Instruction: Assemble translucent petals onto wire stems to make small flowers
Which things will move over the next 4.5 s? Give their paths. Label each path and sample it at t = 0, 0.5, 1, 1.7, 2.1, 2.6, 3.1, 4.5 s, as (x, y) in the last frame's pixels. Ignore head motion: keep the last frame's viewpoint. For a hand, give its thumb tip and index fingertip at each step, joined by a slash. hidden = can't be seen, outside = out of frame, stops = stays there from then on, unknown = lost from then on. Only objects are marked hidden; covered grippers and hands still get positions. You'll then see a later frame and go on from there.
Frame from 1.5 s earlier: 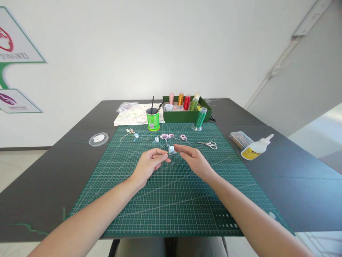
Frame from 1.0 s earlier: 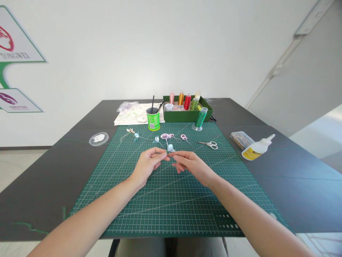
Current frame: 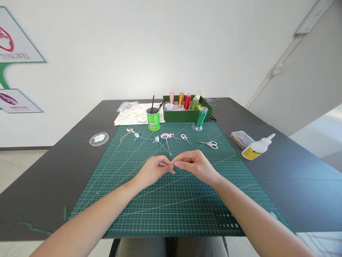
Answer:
light blue petal flower on wire stem: (177, 160) (184, 173) (185, 170) (175, 151) (173, 149) (169, 145) (169, 145) (184, 173)
left hand: (175, 167)/(172, 170) (178, 175)/(176, 177) (178, 173)/(176, 175) (171, 157)/(170, 154) (169, 155)/(169, 155) (167, 151)/(166, 152) (167, 151)/(167, 152) (176, 174)/(174, 177)
right hand: (173, 162)/(171, 167) (175, 154)/(172, 155) (176, 154)/(172, 154) (176, 155)/(173, 157) (175, 156)/(173, 159) (179, 148)/(181, 144) (171, 158)/(164, 159) (176, 155)/(172, 157)

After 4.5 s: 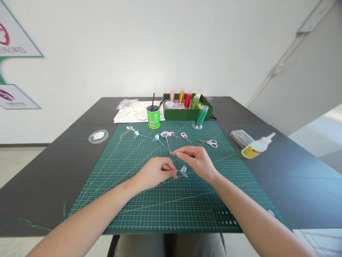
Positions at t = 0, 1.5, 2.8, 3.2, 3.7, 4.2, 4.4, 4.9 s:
light blue petal flower on wire stem: (183, 171) (183, 161) (183, 168) (184, 163) (182, 160) (182, 159) (181, 156) (172, 146)
left hand: (175, 172)/(174, 175) (174, 164)/(174, 167) (175, 168)/(174, 171) (173, 165)/(174, 168) (173, 163)/(174, 166) (173, 162)/(174, 164) (173, 161)/(175, 160) (168, 153)/(169, 151)

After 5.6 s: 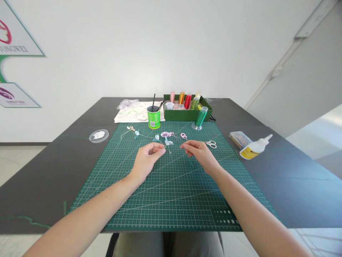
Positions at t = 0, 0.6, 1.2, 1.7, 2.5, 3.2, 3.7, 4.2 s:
light blue petal flower on wire stem: (168, 143) (170, 145) (173, 148) (174, 149) (169, 145) (184, 170) (186, 169) (176, 148)
left hand: (166, 150)/(165, 148) (169, 153)/(168, 151) (172, 156)/(169, 153) (174, 155)/(173, 159) (166, 151)/(166, 151) (177, 173)/(177, 176) (179, 172)/(177, 175) (171, 156)/(172, 151)
right hand: (183, 145)/(180, 148) (173, 155)/(166, 151) (171, 153)/(171, 156) (171, 152)/(171, 155) (173, 156)/(170, 160) (176, 154)/(173, 155) (176, 150)/(173, 152) (176, 152)/(174, 155)

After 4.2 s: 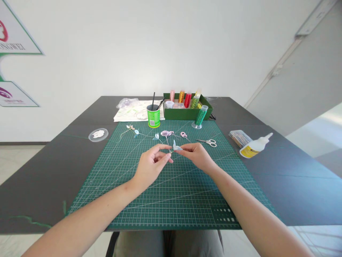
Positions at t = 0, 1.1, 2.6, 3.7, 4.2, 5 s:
light blue petal flower on wire stem: (176, 147) (172, 144) (187, 174) (186, 164) (185, 164) (170, 144)
left hand: (171, 155)/(172, 150) (169, 150)/(172, 150) (180, 176)/(178, 180) (176, 168)/(178, 169) (175, 165)/(176, 165) (169, 150)/(169, 150)

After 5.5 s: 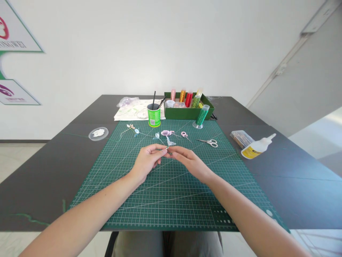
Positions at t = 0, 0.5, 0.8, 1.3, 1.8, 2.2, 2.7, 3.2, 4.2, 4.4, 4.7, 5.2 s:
light blue petal flower on wire stem: (170, 143) (168, 141) (168, 143) (183, 172) (188, 177) (188, 169) (176, 147) (169, 140) (170, 144) (172, 145) (169, 143) (177, 156)
left hand: (169, 150)/(168, 150) (167, 148)/(166, 148) (167, 149)/(166, 149) (176, 175)/(174, 177) (182, 180)/(178, 182) (182, 175)/(179, 177) (172, 155)/(169, 158) (166, 148)/(166, 146) (170, 152)/(167, 151) (172, 153)/(168, 152) (169, 150)/(166, 150) (177, 167)/(174, 167)
right hand: (173, 152)/(167, 151) (174, 152)/(171, 152) (174, 155)/(172, 159) (180, 149)/(175, 152) (179, 147)/(175, 148) (179, 146)/(175, 148) (178, 150)/(176, 153) (178, 152)/(176, 156) (175, 152)/(170, 150) (172, 153)/(168, 153) (175, 151)/(174, 155) (179, 160)/(175, 165)

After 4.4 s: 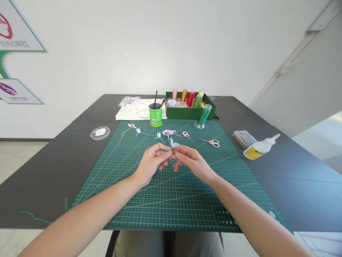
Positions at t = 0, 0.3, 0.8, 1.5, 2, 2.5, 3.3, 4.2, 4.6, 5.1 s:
light blue petal flower on wire stem: (174, 145) (171, 143) (178, 156) (190, 176) (190, 168) (180, 153) (168, 140) (177, 147) (178, 149) (179, 152)
left hand: (174, 152)/(170, 152) (171, 150)/(168, 150) (179, 167)/(176, 167) (185, 181)/(182, 181) (184, 173)/(179, 175) (176, 160)/(174, 162) (165, 147)/(165, 148) (174, 154)/(171, 155) (174, 154)/(170, 156) (174, 155)/(173, 157)
right hand: (174, 153)/(169, 153) (177, 150)/(176, 155) (181, 160)/(177, 165) (180, 148)/(176, 149) (179, 149)/(176, 150) (179, 150)/(177, 152) (177, 153)/(176, 157) (177, 154)/(172, 150) (177, 154)/(171, 149) (181, 147)/(179, 161)

